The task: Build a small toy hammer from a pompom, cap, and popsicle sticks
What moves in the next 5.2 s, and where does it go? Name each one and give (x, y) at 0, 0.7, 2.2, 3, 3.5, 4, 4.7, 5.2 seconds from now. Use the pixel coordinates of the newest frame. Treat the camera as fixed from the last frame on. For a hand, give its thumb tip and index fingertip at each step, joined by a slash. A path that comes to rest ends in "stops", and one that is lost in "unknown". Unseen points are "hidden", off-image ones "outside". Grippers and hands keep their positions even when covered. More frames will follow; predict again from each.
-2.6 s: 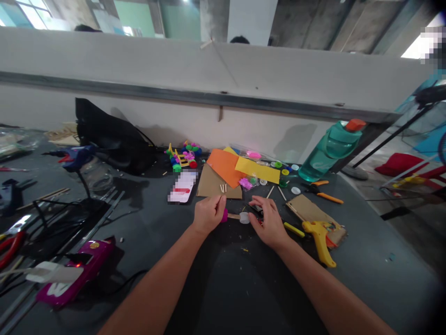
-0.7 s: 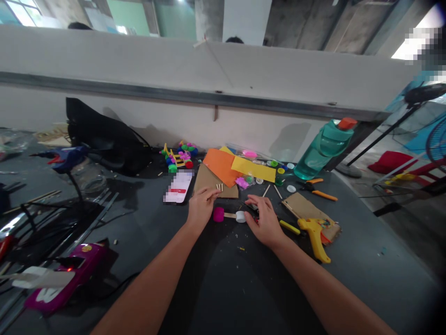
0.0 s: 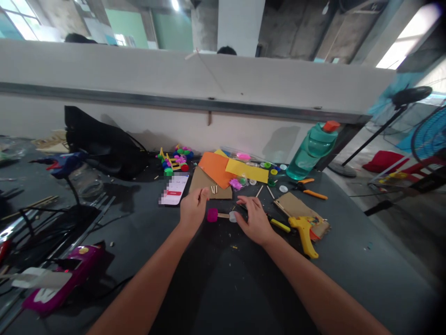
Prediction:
left hand: (206, 189)/(208, 199) (214, 226)/(217, 206) (215, 219)/(216, 214) (215, 219)/(216, 214) (214, 219)/(217, 204) (214, 219)/(217, 203) (215, 217)/(217, 201) (216, 216)/(220, 205)
right hand: (239, 213)/(238, 198) (235, 223)/(233, 210) (235, 218)/(233, 214) stops

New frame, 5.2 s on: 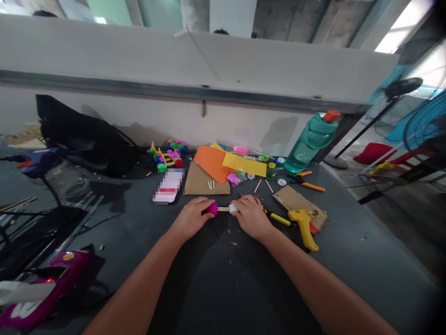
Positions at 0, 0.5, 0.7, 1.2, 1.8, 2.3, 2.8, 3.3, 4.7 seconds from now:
left hand: (213, 213)/(217, 202) (213, 213)/(218, 203) (213, 215)/(216, 201) (222, 213)/(226, 204) (222, 208)/(225, 206) (222, 209)/(225, 207) (222, 209)/(226, 207) (220, 213)/(224, 198) (212, 212)/(215, 200)

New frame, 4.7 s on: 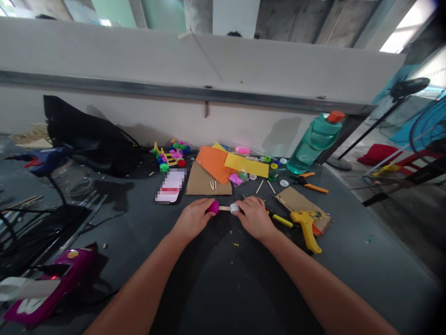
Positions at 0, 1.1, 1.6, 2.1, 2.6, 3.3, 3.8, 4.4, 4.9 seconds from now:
left hand: (214, 212)/(217, 201) (214, 210)/(219, 201) (214, 211)/(219, 202) (214, 210)/(219, 202) (214, 212)/(217, 198) (212, 212)/(215, 195) (209, 205)/(213, 194) (220, 211)/(220, 215) (224, 213)/(227, 211)
right hand: (236, 212)/(235, 206) (236, 211)/(235, 207) (236, 211)/(236, 207) (235, 211)/(235, 207) (236, 211)/(235, 205) (245, 206)/(241, 199) (249, 203)/(241, 202) (238, 211)/(231, 207) (235, 214)/(231, 208)

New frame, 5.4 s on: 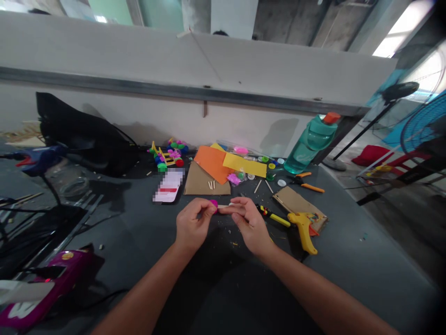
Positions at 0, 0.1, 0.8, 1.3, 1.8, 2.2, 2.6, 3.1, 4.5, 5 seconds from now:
left hand: (212, 207)/(214, 211) (210, 207)/(211, 216) (217, 213)/(216, 194) (216, 210)/(218, 201) (215, 211)/(217, 201) (215, 211)/(217, 201) (215, 210)/(217, 200) (208, 212)/(215, 195) (178, 188)/(178, 187) (177, 187)/(179, 180)
right hand: (234, 212)/(230, 204) (238, 207)/(233, 201) (234, 212)/(232, 199) (235, 210)/(232, 204) (235, 209)/(231, 205) (235, 208)/(231, 205) (235, 209)/(232, 203) (238, 210)/(232, 198) (245, 211)/(238, 194) (245, 211)/(237, 194)

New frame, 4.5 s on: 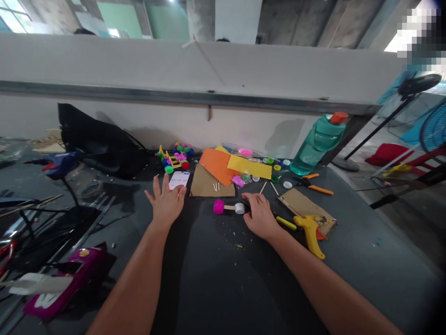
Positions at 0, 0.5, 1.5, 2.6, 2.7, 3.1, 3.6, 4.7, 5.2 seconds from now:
left hand: (184, 190)/(184, 189) (183, 189)/(185, 182) (220, 207)/(223, 199) (219, 210)/(222, 200) (219, 210)/(222, 200) (219, 210)/(222, 202) (219, 215)/(222, 204) (222, 216)/(223, 202) (222, 217)/(224, 204)
right hand: (250, 213)/(242, 196) (250, 214)/(242, 196) (250, 214)/(242, 198) (240, 209)/(239, 204) (241, 209)/(239, 204) (241, 209)/(238, 205) (242, 212)/(238, 206) (276, 197)/(269, 179) (300, 233)/(320, 225)

